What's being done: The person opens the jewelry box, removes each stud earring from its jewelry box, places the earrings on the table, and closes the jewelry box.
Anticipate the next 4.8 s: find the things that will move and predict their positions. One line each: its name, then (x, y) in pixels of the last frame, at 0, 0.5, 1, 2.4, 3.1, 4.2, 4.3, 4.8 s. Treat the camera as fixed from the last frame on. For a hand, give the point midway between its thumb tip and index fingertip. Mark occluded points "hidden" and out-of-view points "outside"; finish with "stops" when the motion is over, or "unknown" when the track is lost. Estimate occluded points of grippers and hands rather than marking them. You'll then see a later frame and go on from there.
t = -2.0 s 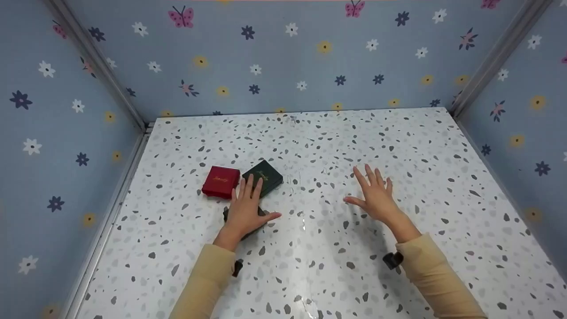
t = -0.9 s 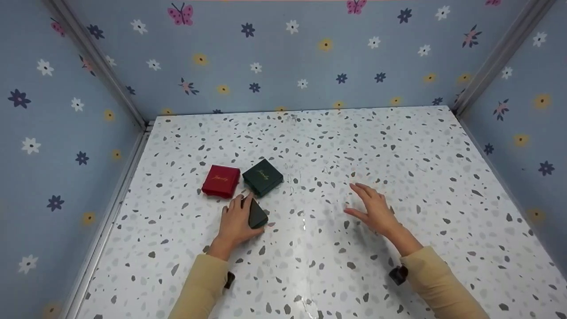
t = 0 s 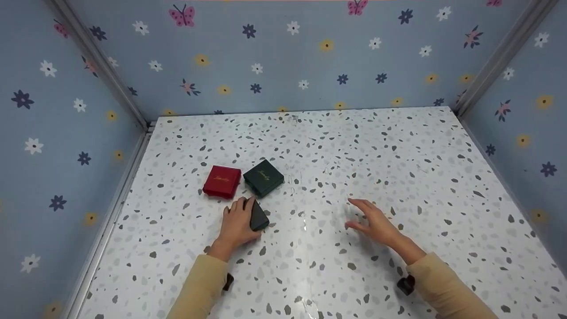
dark gray jewelry box lid with gold lettering: (251, 215) (261, 218) (276, 220) (310, 226) (317, 228) stops
left hand: (252, 209) (263, 212) (279, 214) (312, 223) (319, 225) stops
right hand: (340, 207) (335, 212) (330, 214) (319, 222) stops

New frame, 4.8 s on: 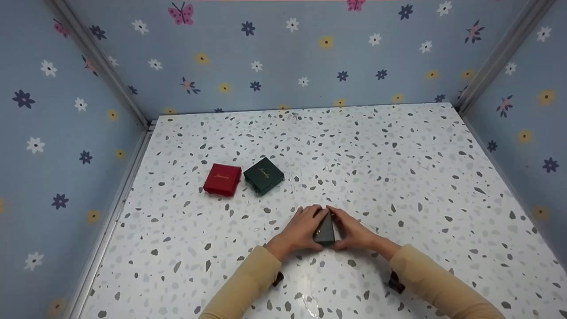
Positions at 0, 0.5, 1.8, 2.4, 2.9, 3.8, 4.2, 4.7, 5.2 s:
dark gray jewelry box lid with gold lettering: (318, 225) (319, 224) (302, 221) (284, 222) (273, 226) (271, 226) stops
left hand: (319, 223) (320, 222) (303, 218) (287, 218) (276, 221) (275, 223) (275, 223) (276, 222) (287, 219)

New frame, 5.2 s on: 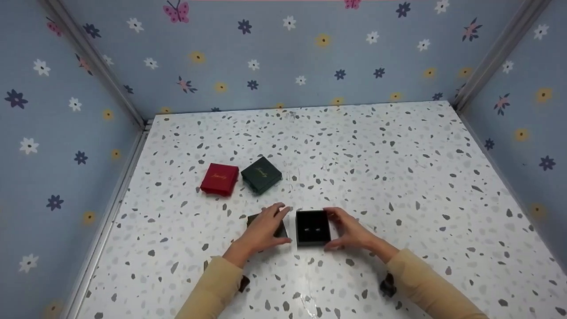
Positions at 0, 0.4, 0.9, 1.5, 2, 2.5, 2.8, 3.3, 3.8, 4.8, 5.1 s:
left hand: (284, 219) (296, 215) (302, 217) (303, 222) (303, 224) (303, 225) (302, 225) (301, 225) (301, 223) (300, 220) (301, 218)

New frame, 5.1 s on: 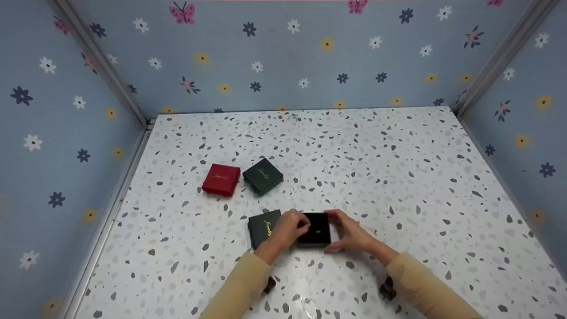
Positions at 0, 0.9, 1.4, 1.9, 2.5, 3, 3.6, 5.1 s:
small stud earring: (309, 224) (305, 205) (303, 194) (301, 187) hidden hidden hidden hidden
left hand: (302, 220) (298, 201) (297, 190) (294, 181) (292, 176) (294, 174) (294, 172) (300, 174)

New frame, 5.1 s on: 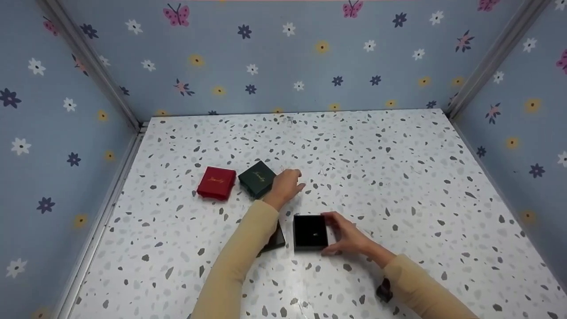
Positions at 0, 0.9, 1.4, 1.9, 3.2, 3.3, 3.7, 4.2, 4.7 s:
left hand: (296, 176) (299, 188) (304, 196) (308, 209) (311, 229) stops

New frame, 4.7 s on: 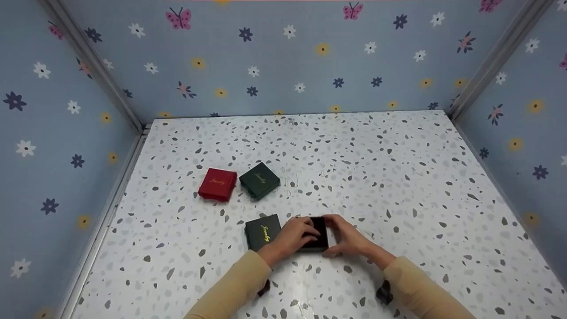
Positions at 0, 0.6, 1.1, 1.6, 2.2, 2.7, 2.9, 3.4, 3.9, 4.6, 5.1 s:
small stud earring: hidden (318, 236) (318, 237) (318, 236) (318, 235) (317, 235) (317, 233) (314, 226) (310, 212) (301, 199) (298, 196)
left hand: (314, 233) (313, 233) (313, 231) (312, 231) (312, 232) (312, 230) (311, 228) (309, 221) (304, 207) (295, 194) (292, 192)

